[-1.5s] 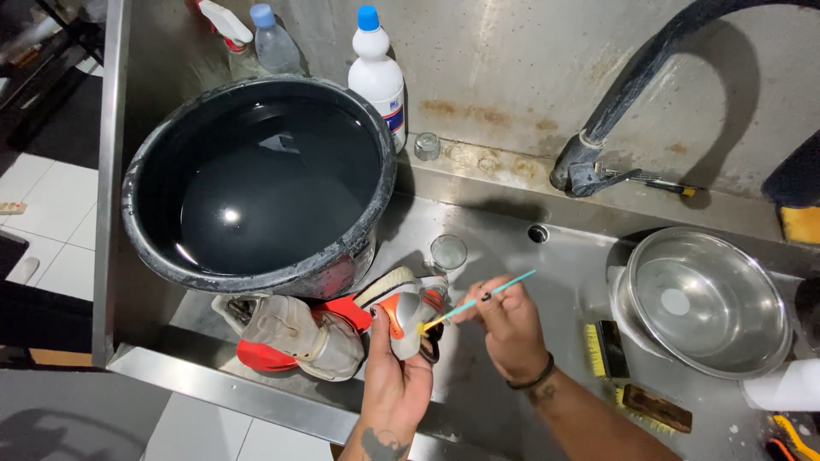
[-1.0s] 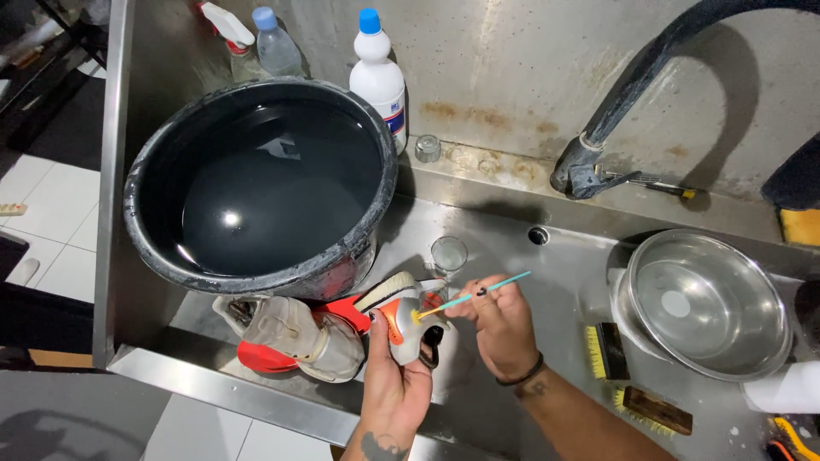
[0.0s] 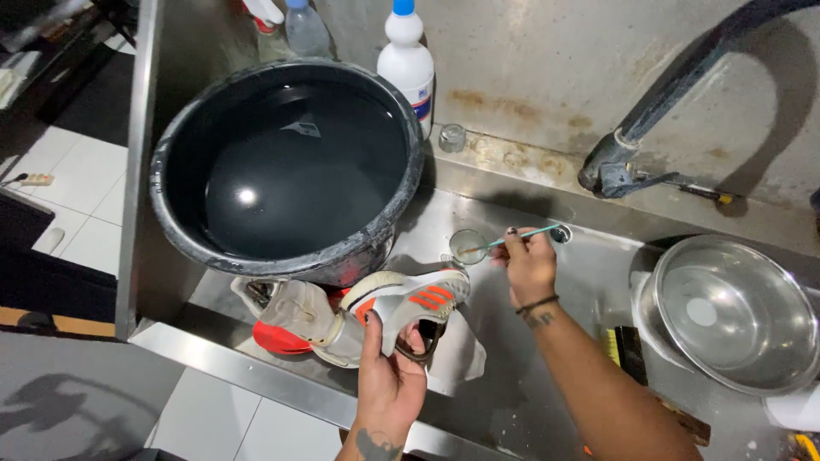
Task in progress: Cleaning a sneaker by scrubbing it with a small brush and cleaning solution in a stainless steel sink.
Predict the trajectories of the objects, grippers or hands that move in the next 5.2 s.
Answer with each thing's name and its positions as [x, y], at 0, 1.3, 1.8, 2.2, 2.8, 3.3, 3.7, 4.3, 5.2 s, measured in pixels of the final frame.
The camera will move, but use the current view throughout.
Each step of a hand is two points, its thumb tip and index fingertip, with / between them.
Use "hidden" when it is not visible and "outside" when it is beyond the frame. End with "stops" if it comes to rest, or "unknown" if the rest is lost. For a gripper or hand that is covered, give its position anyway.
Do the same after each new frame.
white sneaker with orange stripes: [413, 305] [428, 304] [429, 304] [430, 305] [425, 307] [433, 306] [425, 309] [431, 313] [434, 323]
thin teal paintbrush: [512, 238] [469, 316] [471, 313] [467, 316] [478, 306] [508, 265] [497, 237] [479, 298] [491, 297]
left hand: [370, 315]/[392, 307] [393, 316]/[412, 308] [393, 317]/[414, 306] [393, 317]/[416, 308] [387, 323]/[412, 307] [392, 325]/[408, 309] [381, 322]/[394, 321] [394, 329]/[416, 315] [406, 338]/[410, 347]
right hand: [511, 232]/[514, 236] [475, 308]/[475, 311] [473, 304]/[472, 311] [473, 304]/[474, 309] [483, 297]/[481, 302] [505, 267]/[510, 263] [499, 234]/[501, 235] [483, 292]/[486, 292] [496, 292]/[499, 293]

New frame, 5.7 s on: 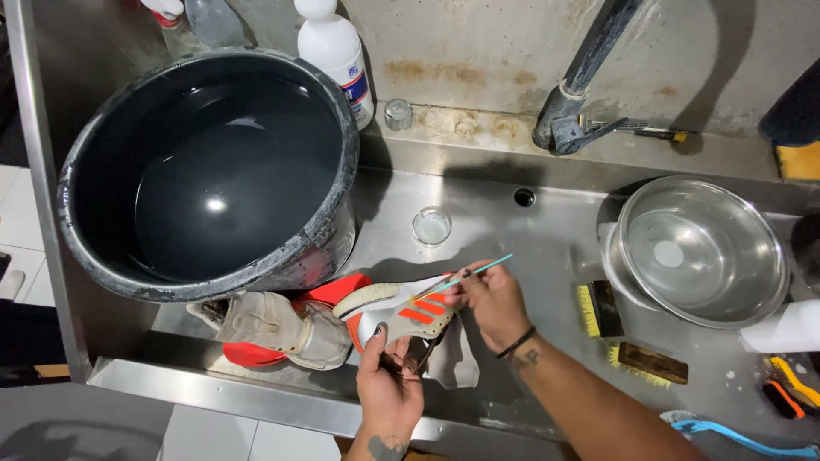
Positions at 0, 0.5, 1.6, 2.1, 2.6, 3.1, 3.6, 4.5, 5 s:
white sneaker with orange stripes: [407, 311] [395, 307] [401, 304] [398, 304] [393, 301] [395, 303] [401, 305] [425, 322] [443, 336]
thin teal paintbrush: [461, 278] [493, 225] [486, 283] [472, 286] [491, 276] [451, 298] [462, 294] [475, 202] [448, 305]
left hand: [383, 331]/[382, 352] [360, 330]/[359, 339] [362, 325]/[369, 341] [356, 327]/[372, 343] [352, 328]/[366, 337] [359, 325]/[374, 339] [362, 325]/[380, 342] [391, 280]/[396, 300] [404, 276]/[415, 306]
right hand: [463, 273]/[467, 273] [491, 219]/[496, 220] [493, 275]/[498, 275] [472, 281]/[477, 281] [495, 269]/[499, 271] [452, 290]/[454, 290] [465, 288]/[466, 288] [476, 200]/[473, 200] [439, 304]/[442, 319]

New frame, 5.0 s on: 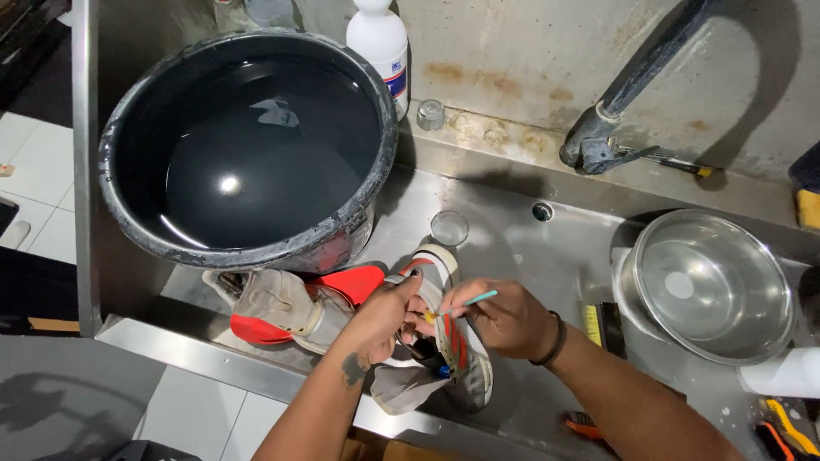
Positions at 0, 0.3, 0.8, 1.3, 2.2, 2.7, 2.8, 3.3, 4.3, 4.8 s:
white sneaker with orange stripes: [448, 336] [453, 338] [452, 334] [452, 335] [450, 334] [445, 329] [446, 331] [431, 326] [435, 334] [434, 334]
thin teal paintbrush: [463, 305] [461, 313] [467, 301] [462, 306] [475, 318] [476, 333] [480, 324] [470, 215] [455, 270] [454, 279]
left hand: [418, 272]/[424, 304] [423, 278]/[426, 307] [423, 275]/[429, 305] [422, 272]/[426, 302] [429, 271]/[429, 302] [421, 267]/[422, 298] [419, 264]/[422, 303] [402, 259]/[404, 296] stops
right hand: [455, 303]/[456, 318] [454, 311]/[449, 326] [463, 303]/[448, 310] [455, 305]/[448, 316] [463, 315]/[456, 326] [468, 326]/[463, 341] [476, 321]/[465, 331] [469, 212]/[470, 216] [454, 262]/[453, 268] [450, 272]/[449, 278]

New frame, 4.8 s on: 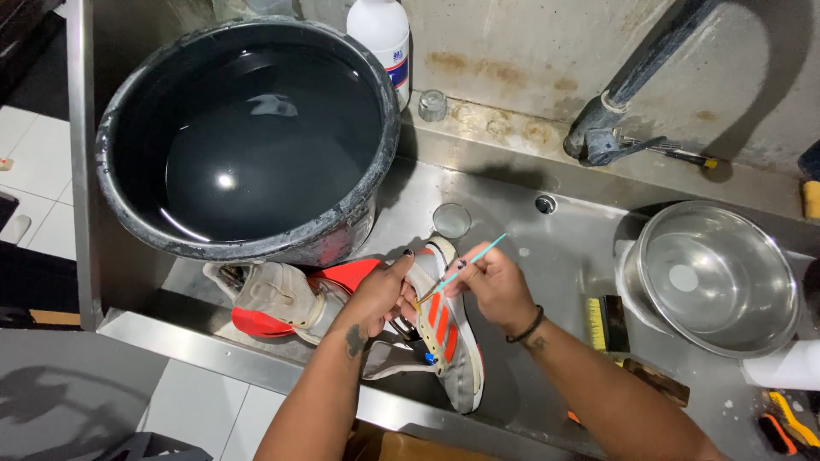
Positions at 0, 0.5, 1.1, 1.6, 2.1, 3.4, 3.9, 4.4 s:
thin teal paintbrush: [461, 270] [463, 271] [461, 283] [466, 263] [476, 255] [503, 213] [455, 278] [460, 272]
right hand: [457, 263]/[455, 270] [458, 263]/[456, 273] [460, 272]/[457, 278] [464, 257]/[463, 262] [478, 249]/[477, 253] [508, 206]/[509, 203] [457, 273]/[455, 273] [459, 271]/[456, 272]

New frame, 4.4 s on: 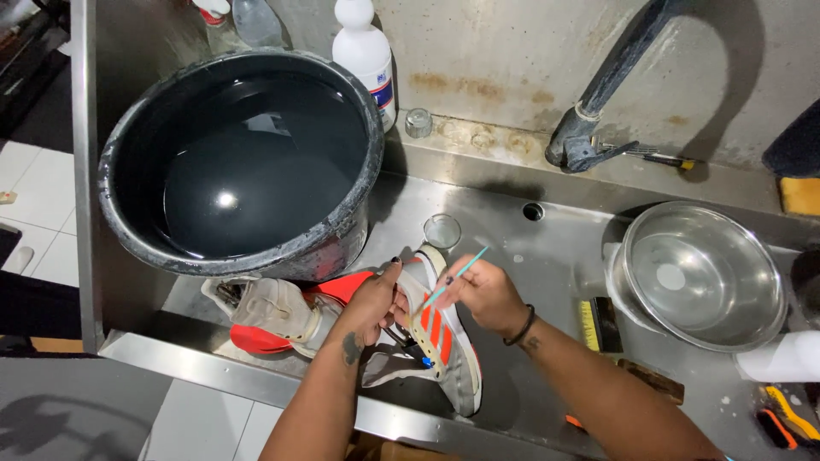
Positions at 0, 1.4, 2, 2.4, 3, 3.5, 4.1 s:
white sneaker with orange stripes: [437, 330] [435, 332] [435, 333] [436, 332] [453, 318] [423, 330] [424, 332]
thin teal paintbrush: [450, 282] [463, 288] [480, 276] [480, 267] [490, 210] [471, 248] [444, 263]
left hand: [399, 263]/[407, 299] [399, 264]/[408, 299] [399, 265]/[408, 300] [397, 270]/[404, 301] [433, 273]/[431, 280] [424, 297]/[402, 282] [436, 311]/[403, 262]
right hand: [448, 281]/[445, 282] [457, 284]/[457, 290] [478, 271]/[480, 274] [480, 260]/[480, 263] [490, 203]/[488, 205] [472, 248]/[467, 248] [437, 262]/[438, 269]

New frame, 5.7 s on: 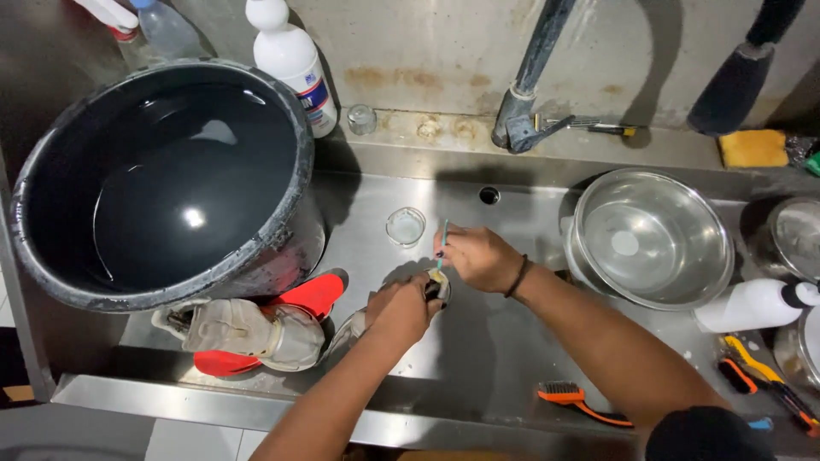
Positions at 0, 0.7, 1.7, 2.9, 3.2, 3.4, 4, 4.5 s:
thin teal paintbrush: [442, 247] [438, 257] [415, 213] [446, 239] [449, 249] [451, 252] [461, 244] [461, 258]
left hand: [437, 303]/[425, 281] [441, 301]/[423, 281] [438, 291]/[427, 282] [439, 286]/[432, 268] [438, 286]/[433, 268] [441, 289]/[434, 271] [440, 291]/[435, 268] [440, 291]/[437, 262]
right hand: [441, 242]/[444, 258] [434, 261]/[446, 267] [416, 205]/[421, 217] [444, 234]/[458, 244] [442, 244]/[463, 255] [445, 251]/[469, 260] [457, 238]/[460, 251] [461, 247]/[459, 262]

